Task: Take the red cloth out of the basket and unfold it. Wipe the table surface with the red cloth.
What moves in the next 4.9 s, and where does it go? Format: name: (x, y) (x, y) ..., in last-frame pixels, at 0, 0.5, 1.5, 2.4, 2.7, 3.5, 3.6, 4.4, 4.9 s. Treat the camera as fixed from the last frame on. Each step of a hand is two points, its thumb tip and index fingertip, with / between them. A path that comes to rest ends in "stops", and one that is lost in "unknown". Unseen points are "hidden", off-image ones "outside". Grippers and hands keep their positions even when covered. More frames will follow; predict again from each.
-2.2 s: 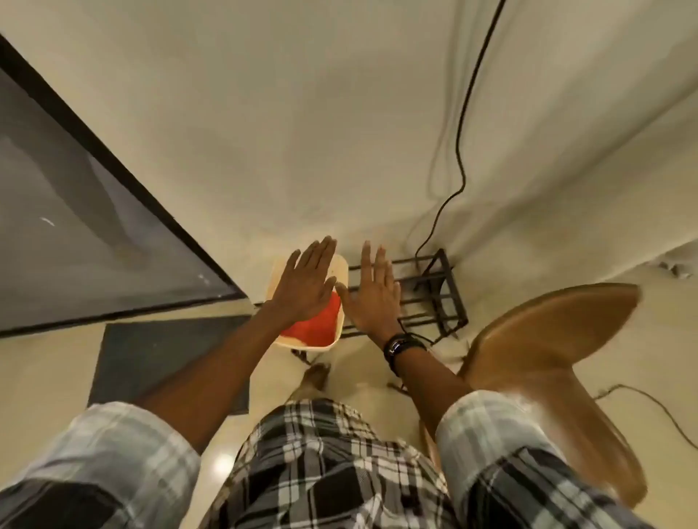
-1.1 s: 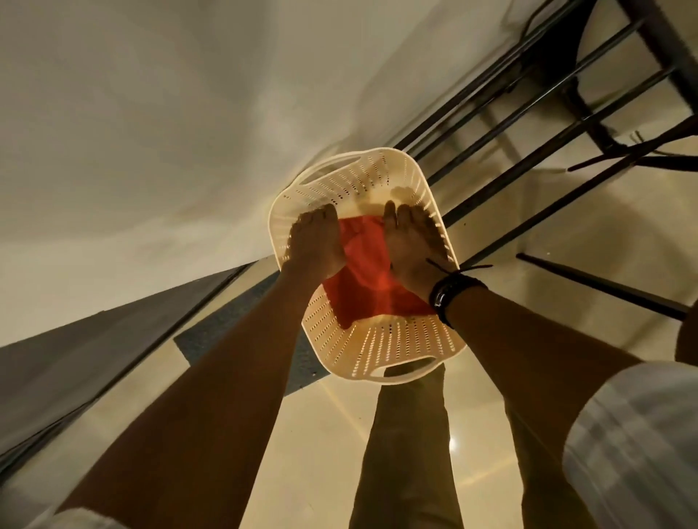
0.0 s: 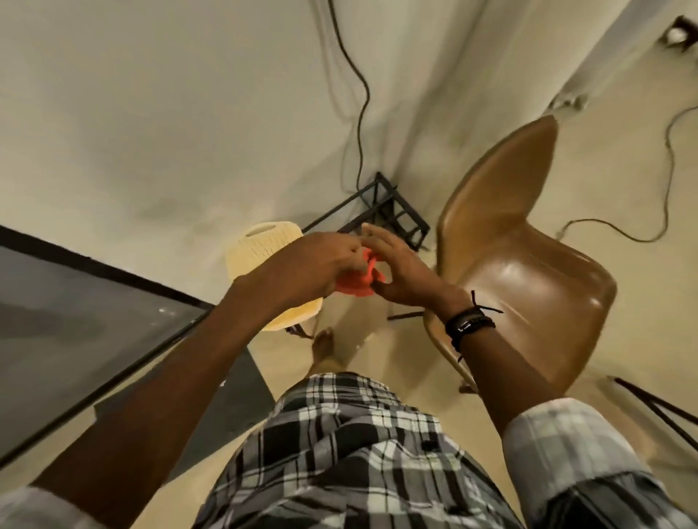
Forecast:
red cloth: (358, 277) (493, 344) (578, 459) outside outside outside outside outside outside
left hand: (345, 275)/(368, 267) (504, 331)/(523, 337) (631, 419)/(648, 432) outside outside outside outside outside outside
right hand: (366, 279)/(354, 238) (538, 381)/(551, 365) outside outside outside outside outside outside outside

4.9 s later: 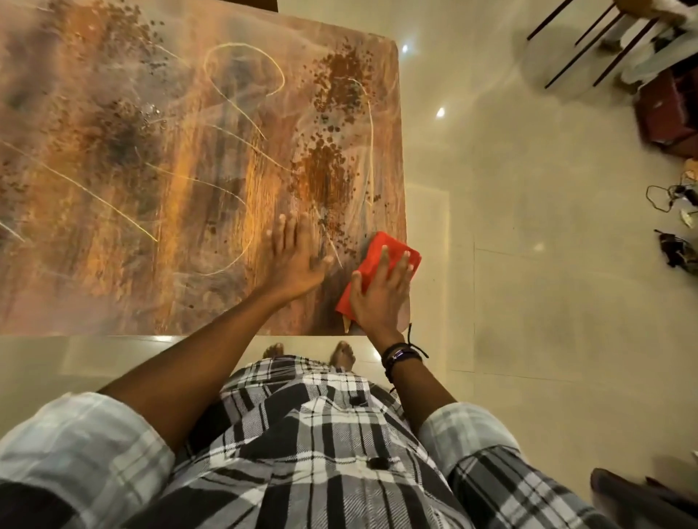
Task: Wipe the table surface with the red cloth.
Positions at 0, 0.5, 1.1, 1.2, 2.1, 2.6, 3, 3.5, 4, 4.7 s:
red cloth: (378, 277) (381, 244) (371, 209) (364, 235) (393, 269) (358, 289) (379, 220) (389, 138) (367, 219) (380, 96)
left hand: (333, 255)/(300, 214) (333, 258)/(301, 218) (326, 244)/(301, 217) (322, 241)/(300, 216) (322, 248)/(297, 219) (315, 230)/(295, 214) (316, 157)/(304, 146) (314, 161)/(308, 144) (315, 157)/(309, 149) (316, 146)/(309, 125)
right hand: (359, 271)/(390, 248) (363, 237)/(374, 212) (352, 210)/(347, 186) (341, 237)/(336, 211) (376, 260)/(382, 238) (329, 297)/(328, 268) (354, 218)/(356, 194) (368, 130)/(374, 108) (340, 222)/(344, 197) (358, 83)/(368, 64)

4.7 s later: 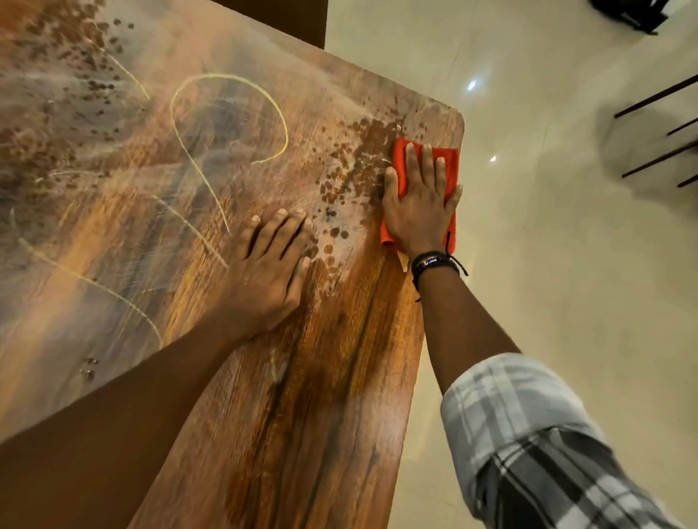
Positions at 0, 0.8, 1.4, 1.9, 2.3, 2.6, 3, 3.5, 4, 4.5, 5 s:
red cloth: (421, 196) (377, 293) (438, 125) (371, 269) (395, 163) (402, 114) (356, 239) (444, 151) (377, 186) (336, 326) (361, 224)
left hand: (302, 261)/(302, 223) (300, 260)/(302, 225) (301, 261)/(302, 223) (299, 260)/(301, 223) (299, 259)/(302, 224) (300, 259)/(303, 221) (296, 259)/(302, 221) (298, 257)/(303, 222) (295, 259)/(301, 217) (287, 254)/(298, 224) (284, 254)/(293, 222)
right hand: (393, 174)/(416, 147) (345, 280)/(358, 241) (421, 102)/(434, 83) (338, 258)/(359, 218) (368, 142)/(390, 112) (379, 92)/(398, 70) (325, 227)/(344, 187) (436, 131)/(454, 109) (346, 165)/(360, 134) (302, 311)/(323, 270) (330, 207)/(357, 176)

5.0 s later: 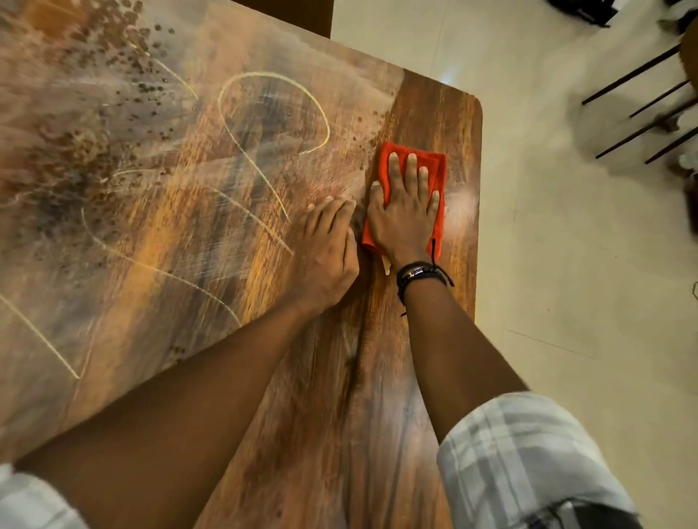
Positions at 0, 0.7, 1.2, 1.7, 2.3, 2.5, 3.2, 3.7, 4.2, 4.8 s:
red cloth: (407, 202) (371, 395) (386, 272) (367, 492) (438, 517) (353, 512) (355, 310) (329, 417) (366, 233) (358, 243)
left hand: (350, 231)/(348, 203) (307, 370)/(311, 325) (305, 370)/(309, 325) (299, 376)/(310, 327) (299, 379)/(307, 332) (296, 377)/(307, 330) (270, 350)/(277, 313) (299, 272)/(300, 247) (295, 208)/(290, 178) (293, 207)/(290, 176)
right hand: (378, 188)/(399, 157) (335, 377)/(357, 333) (353, 256)/(376, 222) (328, 484)/(353, 432) (421, 498)/(450, 456) (309, 509)/(342, 458) (319, 292)/(349, 259) (290, 402)/(318, 356) (334, 209)/(358, 179) (323, 231)/(346, 196)

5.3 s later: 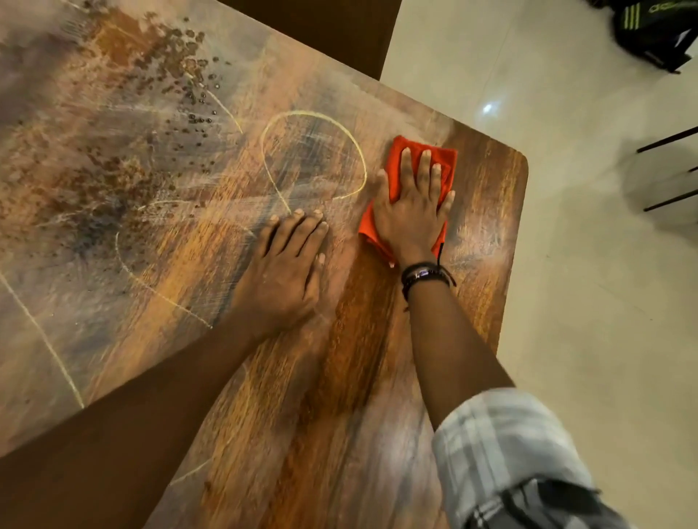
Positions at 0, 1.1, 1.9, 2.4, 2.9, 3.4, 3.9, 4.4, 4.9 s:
red cloth: (411, 201) (376, 225) (348, 253) (383, 157) (336, 278) (317, 338) (302, 343) (250, 500) (238, 490)
left hand: (317, 258)/(319, 224) (311, 248)/(312, 218) (300, 235)/(305, 210) (300, 235)/(310, 209) (294, 242)/(306, 225) (232, 354)/(247, 318) (223, 353)/(238, 316) (217, 360)/(234, 325) (215, 357)/(231, 323)
right hand: (384, 176)/(411, 150) (346, 212)/(370, 177) (312, 250)/(334, 211) (355, 135)/(381, 111) (302, 273)/(331, 236) (280, 323)/(314, 283) (263, 334)/(297, 293) (209, 483)/(249, 429) (191, 481)/(237, 430)

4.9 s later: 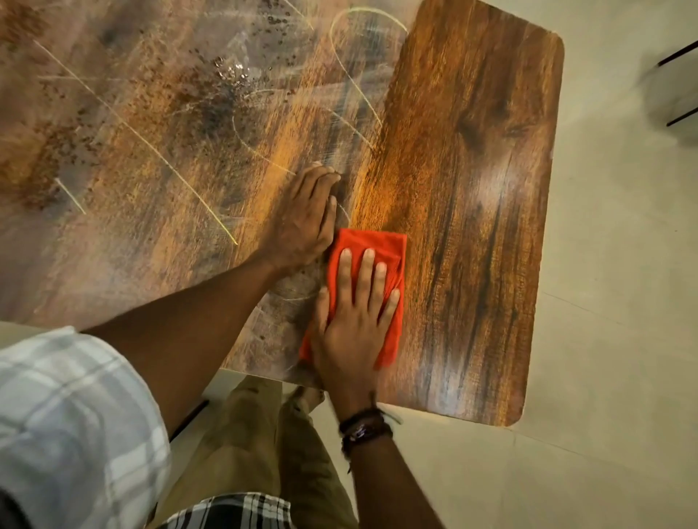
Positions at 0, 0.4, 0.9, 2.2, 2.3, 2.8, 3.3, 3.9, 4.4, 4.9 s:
red cloth: (361, 298) (339, 303) (360, 208) (382, 103) (365, 134) (396, 75) outside (423, 1) (417, 9) (368, 49)
left hand: (330, 199)/(333, 181) (326, 187)/(330, 173) (307, 173)/(313, 158) (316, 93)/(313, 66) (315, 91)/(312, 67) (316, 89)/(312, 67) (317, 88)/(312, 67) (318, 87)/(313, 65) (315, 88)/(311, 65) (311, 97)/(307, 61)
right hand: (326, 291)/(352, 258) (304, 290)/(333, 256) (327, 202)/(352, 172) (353, 95)/(375, 64) (335, 129)/(357, 98) (369, 58)/(394, 30) outside outside outside (335, 31)/(353, 7)

